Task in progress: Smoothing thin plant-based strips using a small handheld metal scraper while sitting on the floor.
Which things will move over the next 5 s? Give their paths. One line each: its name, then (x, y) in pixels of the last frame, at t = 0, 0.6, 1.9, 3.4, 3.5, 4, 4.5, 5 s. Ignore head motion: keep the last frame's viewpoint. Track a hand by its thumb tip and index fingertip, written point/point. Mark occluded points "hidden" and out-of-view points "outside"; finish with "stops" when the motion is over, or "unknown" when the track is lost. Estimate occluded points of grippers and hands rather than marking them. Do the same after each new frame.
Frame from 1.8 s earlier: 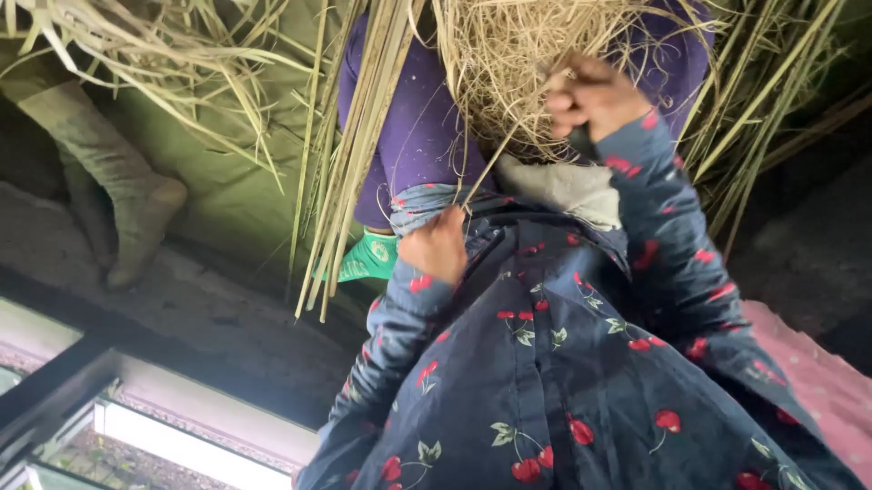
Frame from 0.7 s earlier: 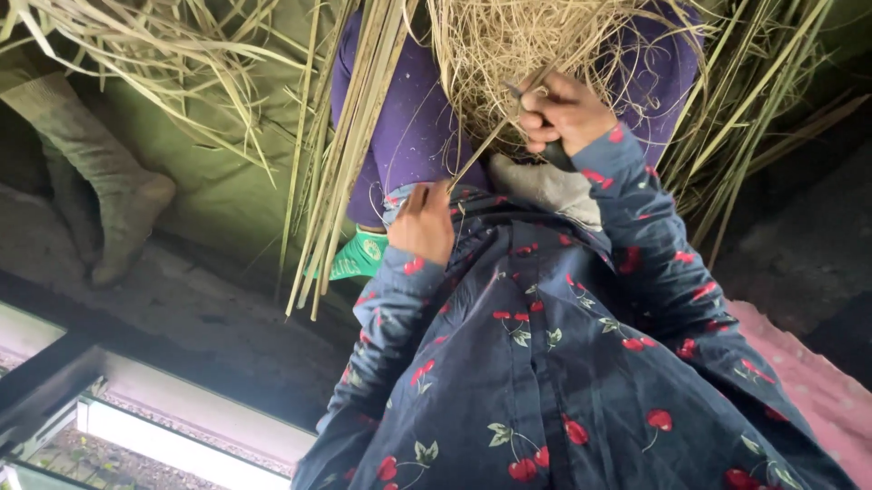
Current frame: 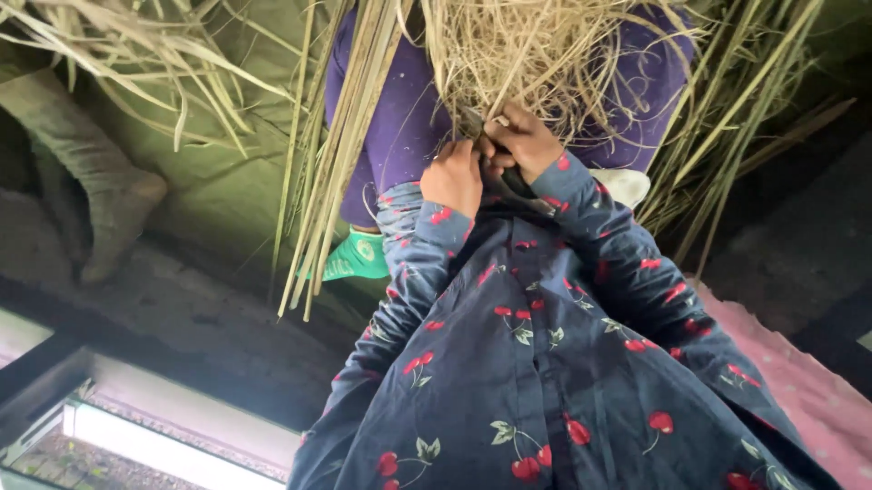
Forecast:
small metal scraper knife with dark handle: (496, 152) (555, 106) (511, 153) (614, 114) (539, 146) (644, 85) (737, 79) (559, 144)
long thin plant strip: (490, 120) (476, 160) (491, 155) (474, 206) (483, 184) (476, 212) (463, 204) (453, 194)
left hand: (476, 155)/(470, 156) (448, 175)/(448, 194) (477, 177)/(484, 159) (485, 199)/(481, 185) (503, 167)/(503, 156) (488, 201)/(495, 186) (465, 204)/(473, 184) (507, 141)/(500, 138)
right hand: (485, 127)/(488, 120) (565, 76)/(552, 76) (508, 146)/(508, 133) (618, 110)/(604, 86) (539, 137)/(560, 138) (644, 59)/(645, 49) (775, 14)/(774, 13) (566, 111)/(552, 90)

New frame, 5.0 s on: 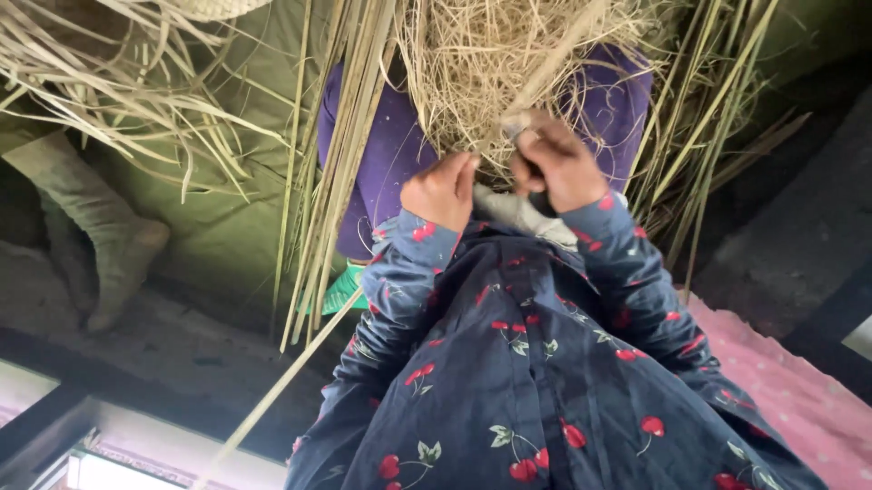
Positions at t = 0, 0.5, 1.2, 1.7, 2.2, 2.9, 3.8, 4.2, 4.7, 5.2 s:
small metal scraper knife with dark handle: (526, 163) (506, 158) (525, 164) (642, 135) (544, 164) (634, 129) (557, 158) (559, 148) (561, 140) (523, 154)
long thin plant strip: (431, 212) (402, 231) (405, 233) (416, 238) (381, 268) (371, 272) (382, 301) (383, 296) (384, 286) (368, 309)
left hand: (478, 163)/(472, 160) (462, 172)/(457, 173) (461, 186)/(469, 165) (461, 213)/(470, 195) (514, 164)/(513, 155) (500, 177)/(500, 172) (518, 178)/(521, 159) (514, 154)/(515, 137) (511, 139)/(514, 132) (514, 151)/(508, 165)
right hand: (529, 134)/(516, 116) (505, 140)/(501, 139) (539, 157)/(535, 130) (642, 103)/(640, 89) (545, 144)/(544, 123) (646, 88)/(636, 79) (562, 114)/(541, 132) (538, 128)/(533, 130) (550, 147)/(542, 148) (521, 162)/(518, 118)

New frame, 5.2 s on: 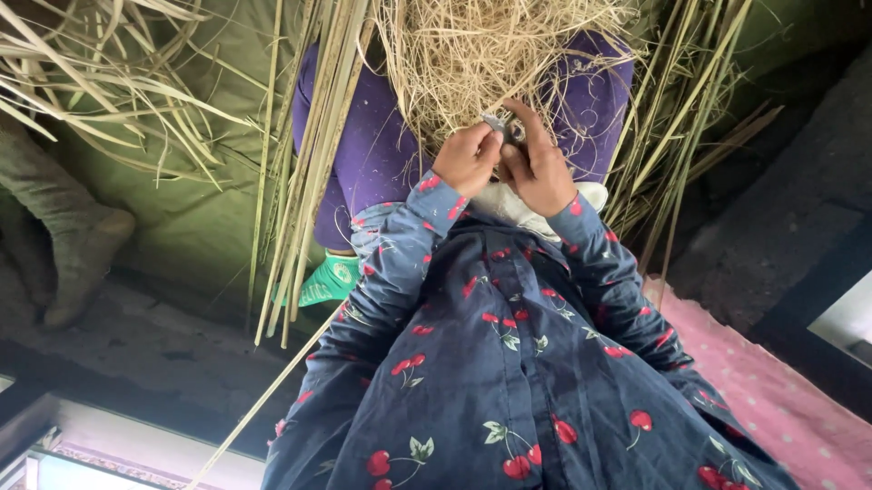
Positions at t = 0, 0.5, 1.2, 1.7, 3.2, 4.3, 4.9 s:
small metal scraper knife with dark handle: (511, 139) (511, 134) (506, 137) (508, 133) (491, 131) stops
long thin plant strip: (347, 299) (342, 288) (347, 303) (352, 300) (326, 345) (340, 354) (331, 329)
left hand: (500, 136)/(493, 151) (504, 133)/(496, 144) (500, 136)/(495, 148) (501, 133)/(483, 135) (481, 132)/(471, 162) (484, 140)/(480, 161) (485, 138)/(473, 169)
right hand: (508, 148)/(507, 101) (510, 144)/(502, 113) (509, 148)/(502, 100) (508, 142)/(504, 95) (500, 138)/(487, 106) (497, 148)/(474, 116) (499, 146)/(473, 120)

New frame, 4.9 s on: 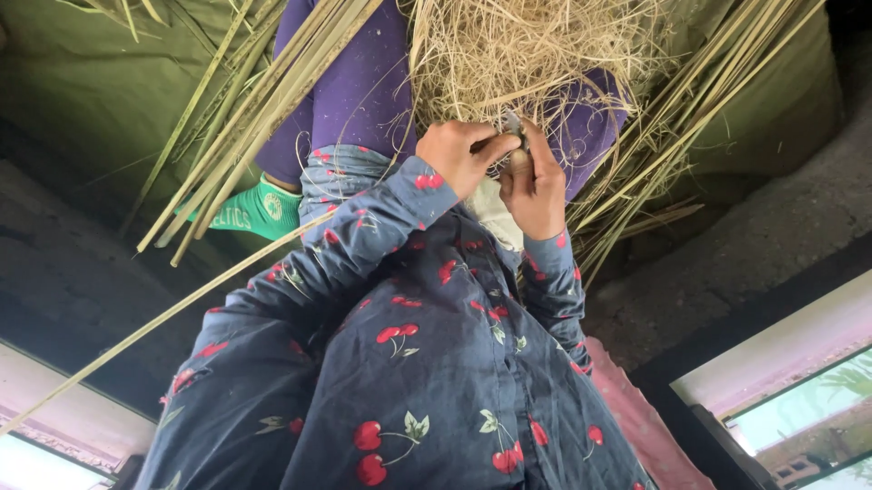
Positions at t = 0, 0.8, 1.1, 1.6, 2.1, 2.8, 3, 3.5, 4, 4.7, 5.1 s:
small metal scraper knife with dark handle: (515, 133) (511, 142) (515, 148) (517, 146) (521, 140) (515, 140) (519, 141) (513, 149) (519, 147) (535, 154) (523, 154)
long thin plant strip: (259, 256) (263, 270) (265, 281) (272, 304) (271, 308) (305, 311) (304, 312) (313, 301) (311, 308) (296, 309) (316, 299)
left hand: (515, 137)/(486, 159) (517, 142)/(491, 157) (519, 140)/(496, 154) (515, 148)/(509, 153) (520, 147)/(517, 131) (517, 144)/(507, 131) (522, 141)/(508, 131) (503, 142)/(523, 126) (516, 153)/(531, 123) (509, 148)/(521, 125) (511, 149)/(519, 138)
right hand: (521, 151)/(512, 114) (516, 156)/(513, 118) (523, 154)/(544, 107) (517, 158)/(540, 109) (522, 154)/(543, 107) (514, 152)/(528, 109) (522, 148)/(529, 110) (516, 157)/(547, 106) (517, 163)/(551, 105) (561, 140)/(546, 103) (530, 156)/(530, 108)

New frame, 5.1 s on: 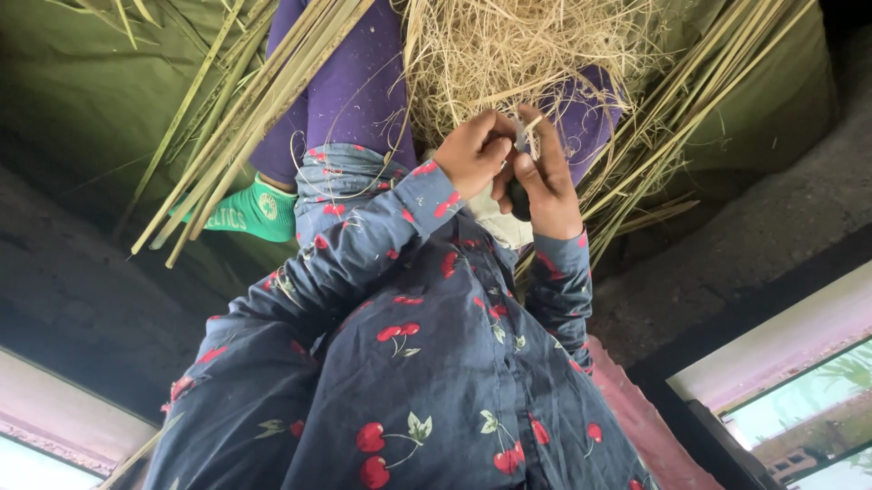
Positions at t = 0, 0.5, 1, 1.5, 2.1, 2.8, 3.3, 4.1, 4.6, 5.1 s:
small metal scraper knife with dark handle: (520, 152) (512, 148) (533, 163) (540, 169) (637, 155) (627, 161) (601, 161) (613, 163) (617, 151) (580, 159)
long thin plant strip: (311, 299) (307, 306) (318, 301) (347, 267) (440, 239) (526, 236) (542, 187) (566, 206) (561, 213) (547, 190)
left hand: (508, 147)/(516, 136) (506, 153)/(505, 146) (529, 144)/(521, 125) (503, 172)/(496, 172) (509, 220)/(506, 221) (541, 227)/(537, 240) (535, 201)/(527, 209) (524, 246)/(511, 263) (507, 258)/(519, 242) (500, 250)/(502, 241)
right hand: (527, 154)/(528, 106) (511, 158)/(542, 97) (542, 143)/(541, 119) (551, 151)/(544, 135) (685, 127)/(637, 144) (649, 123)/(622, 145) (609, 127)/(574, 152) (640, 122)/(606, 150) (645, 104)/(619, 141) (608, 116)/(578, 152)

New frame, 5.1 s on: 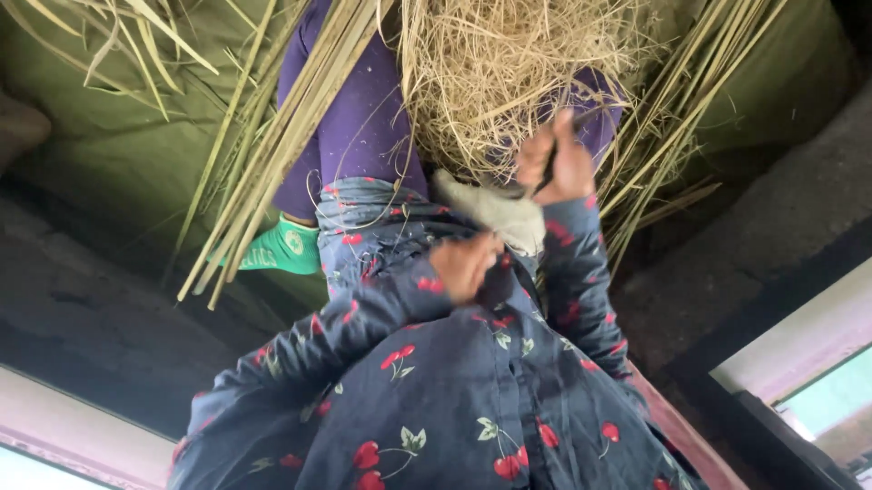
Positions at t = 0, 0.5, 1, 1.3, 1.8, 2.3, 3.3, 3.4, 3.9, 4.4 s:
small metal scraper knife with dark handle: (553, 155) (522, 149) (532, 152) (533, 173) (482, 193) (503, 166) (641, 206) (645, 213) (565, 265) (605, 223)
long thin plant strip: (529, 191) (498, 165) (516, 172) (481, 135) (501, 124) (499, 125) (641, 152) (655, 152) (641, 150) hidden
long thin plant strip: hidden hidden hidden hidden hidden hidden hidden hidden (360, 79) (418, 113)
left hand: (496, 256)/(497, 246) (488, 210)/(495, 218) (484, 236)/(478, 229) (447, 189)/(456, 183) (473, 183)/(465, 185) (457, 199)/(450, 206) (328, 118)/(322, 105) (322, 113)/(319, 103) (334, 121)/(328, 111) (379, 198)/(387, 210)
right hand: (571, 109)/(549, 149) (512, 130)/(497, 146) (547, 108)/(519, 143) (558, 128)/(525, 127) (490, 179)/(469, 161) (505, 144)/(502, 135) (619, 206)/(627, 189) (622, 213)/(630, 199) (560, 260)/(570, 256) (585, 223)/(606, 217)

